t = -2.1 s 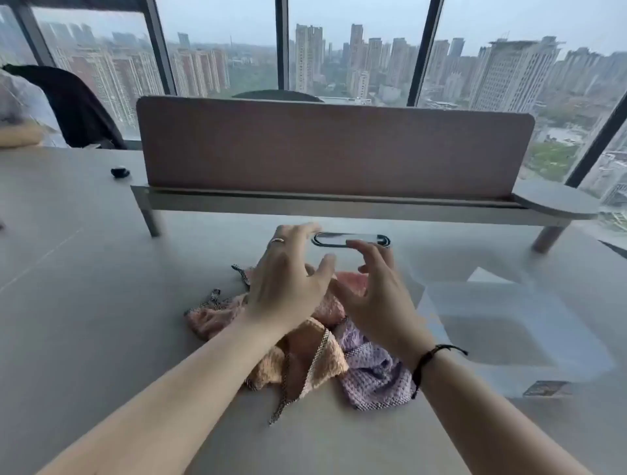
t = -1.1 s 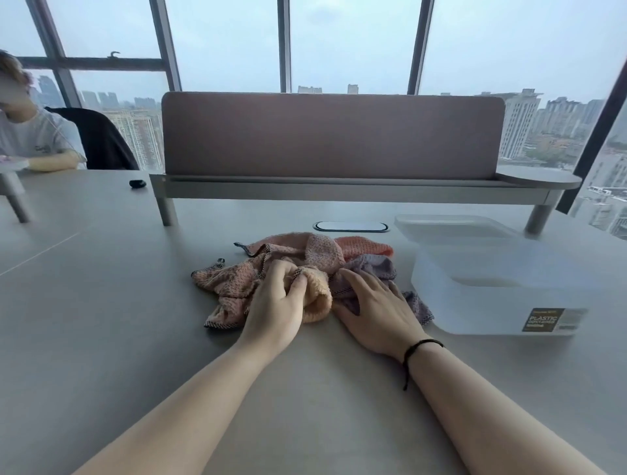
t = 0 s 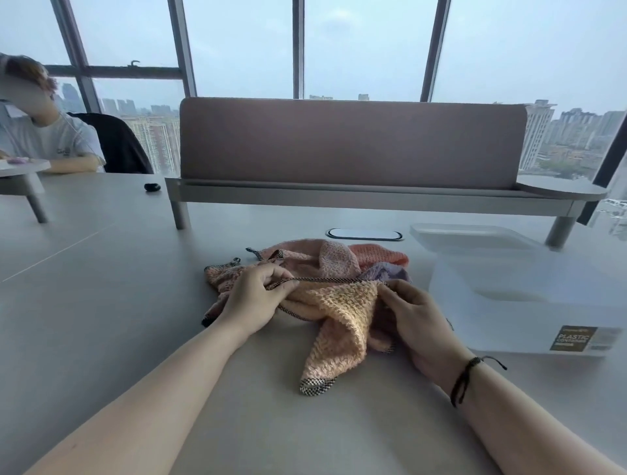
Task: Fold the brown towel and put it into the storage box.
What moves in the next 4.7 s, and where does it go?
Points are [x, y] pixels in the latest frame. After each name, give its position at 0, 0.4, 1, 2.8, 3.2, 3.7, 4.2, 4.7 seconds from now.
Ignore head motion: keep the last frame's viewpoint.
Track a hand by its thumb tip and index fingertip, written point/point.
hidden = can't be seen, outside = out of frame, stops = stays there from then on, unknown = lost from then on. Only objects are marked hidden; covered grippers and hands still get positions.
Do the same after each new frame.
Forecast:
light orange-brown towel: [338, 318] [342, 300] [315, 416] [313, 394] [308, 395] [308, 397] [307, 405] [320, 383]
left hand: [298, 283]/[295, 282] [259, 230]/[262, 226] [281, 278]/[281, 300] [183, 423]/[232, 389] [232, 399]/[246, 373] [223, 419]/[236, 389] [302, 380]/[306, 336] [304, 380]/[311, 321]
right hand: [377, 286]/[370, 303] [404, 246]/[407, 266] [368, 298]/[365, 312] [403, 442]/[399, 424] [402, 436]/[398, 424] [407, 443]/[405, 429] [297, 393]/[289, 360] [347, 407]/[335, 340]

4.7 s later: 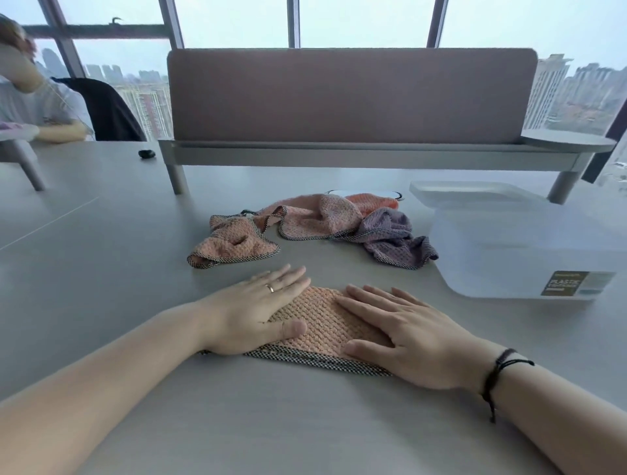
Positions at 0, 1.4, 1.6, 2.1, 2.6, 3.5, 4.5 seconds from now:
light orange-brown towel: [318, 325] [326, 321] [326, 322] [324, 311] [326, 296] [323, 284] [327, 302]
left hand: [304, 325]/[310, 273] [314, 308]/[324, 264] [305, 311]/[316, 292] [308, 387]/[315, 336] [313, 304]/[309, 304] [330, 344]/[332, 341] [315, 264]/[307, 223]
right hand: [344, 345]/[333, 289] [367, 375]/[327, 331] [382, 335]/[349, 345] [353, 351]/[360, 345] [355, 306]/[353, 289] [334, 328]/[330, 331] [335, 255]/[351, 259]

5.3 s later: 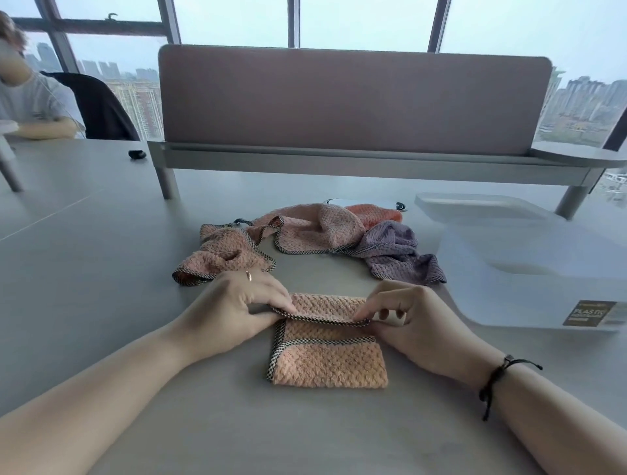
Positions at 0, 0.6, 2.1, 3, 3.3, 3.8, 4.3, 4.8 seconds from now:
light orange-brown towel: [328, 341] [330, 343] [329, 338] [328, 314] [325, 312] [344, 312] [333, 326] [310, 313]
left hand: [284, 316]/[294, 311] [273, 325]/[301, 323] [304, 363]/[326, 340] [318, 291]/[303, 296] [310, 287]/[288, 298] [336, 300]/[335, 275] [339, 357]/[331, 282] [313, 301]/[303, 295]
right hand: [371, 328]/[353, 324] [376, 327]/[354, 328] [353, 383]/[352, 369] [348, 300]/[348, 279] [348, 303]/[340, 301] [357, 276]/[353, 261] [314, 340]/[325, 279] [330, 315]/[325, 285]

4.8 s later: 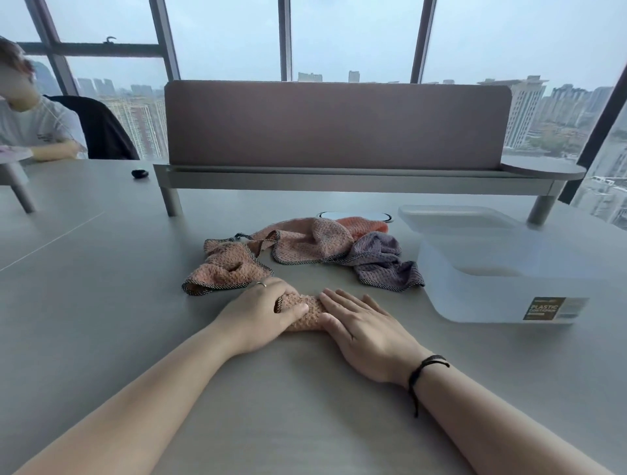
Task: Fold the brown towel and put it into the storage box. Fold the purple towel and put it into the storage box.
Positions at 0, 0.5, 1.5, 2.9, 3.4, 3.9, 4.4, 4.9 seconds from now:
light orange-brown towel: [304, 313] [323, 318] [468, 251] hidden [452, 264] stops
purple towel: [380, 261] [380, 261] [380, 261] [375, 274] [330, 287] [341, 295] [333, 305] [334, 350]
left hand: [306, 304]/[298, 300] [317, 324]/[307, 294] [466, 190]/[458, 185] [368, 267]/[370, 260] [334, 225]/[343, 214] [268, 224]/[275, 204] [215, 171]/[228, 154] [262, 288]/[264, 275]
right hand: [321, 315]/[317, 291] [337, 326]/[329, 286] [484, 259]/[460, 236] [392, 240]/[380, 225] [324, 251]/[329, 246] [375, 285]/[354, 276] [424, 221]/[425, 207] [374, 287]/[370, 284]

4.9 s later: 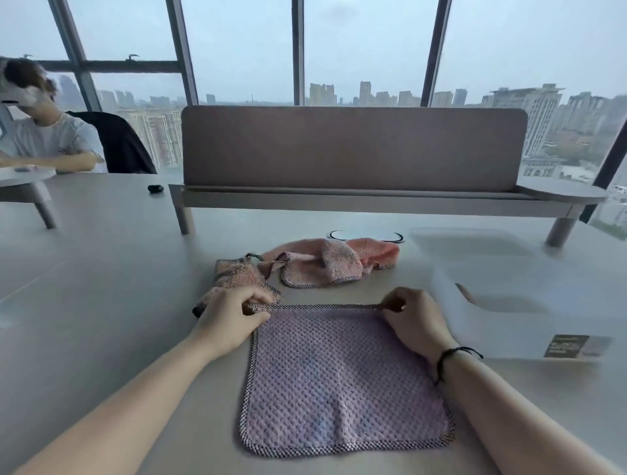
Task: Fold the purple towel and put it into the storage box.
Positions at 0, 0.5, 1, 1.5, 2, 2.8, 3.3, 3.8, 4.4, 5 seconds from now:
purple towel: [343, 380] [336, 366] [339, 378] [340, 379] [339, 385] [346, 383] [355, 387] [358, 369] [341, 397] [335, 398]
left hand: [271, 314]/[273, 302] [256, 307]/[261, 303] [252, 409]/[250, 407] [255, 421]/[254, 416] [319, 354]/[322, 316] [325, 385]/[313, 327] [312, 365]/[298, 350] [332, 340]/[334, 310] [336, 384]/[336, 356] outside/[327, 453]
right hand: [385, 315]/[380, 313] [395, 315]/[390, 308] [438, 400]/[433, 401] [435, 415]/[434, 415] [347, 328]/[342, 316] [368, 368]/[393, 324] [374, 357]/[386, 325] [425, 376]/[376, 363] outside/[341, 407] outside/[373, 466]

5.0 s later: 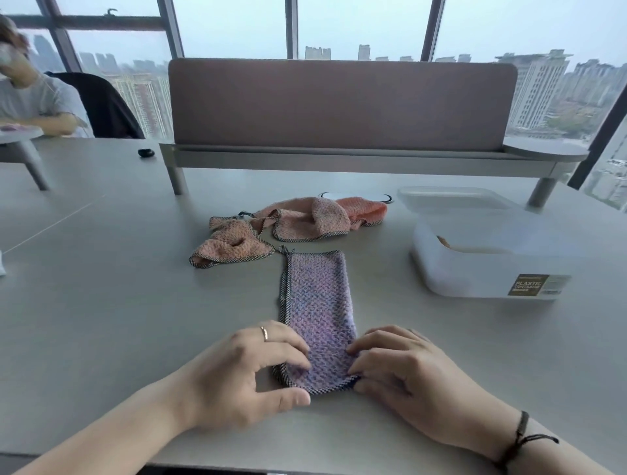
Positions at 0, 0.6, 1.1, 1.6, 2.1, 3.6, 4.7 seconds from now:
purple towel: [318, 321] [319, 300] [318, 300] [316, 291] [314, 291] [320, 310] [320, 309]
left hand: [308, 390]/[311, 365] [310, 313]/[307, 320] [310, 316]/[301, 304] [322, 349]/[331, 337] [314, 361]/[333, 321] [287, 289]/[288, 287] [293, 287]/[305, 282]
right hand: [353, 381]/[350, 374] [340, 337]/[343, 300] [344, 319]/[347, 305] [313, 360]/[313, 324] [338, 373]/[325, 324] [358, 287]/[344, 281] [356, 283]/[347, 281]

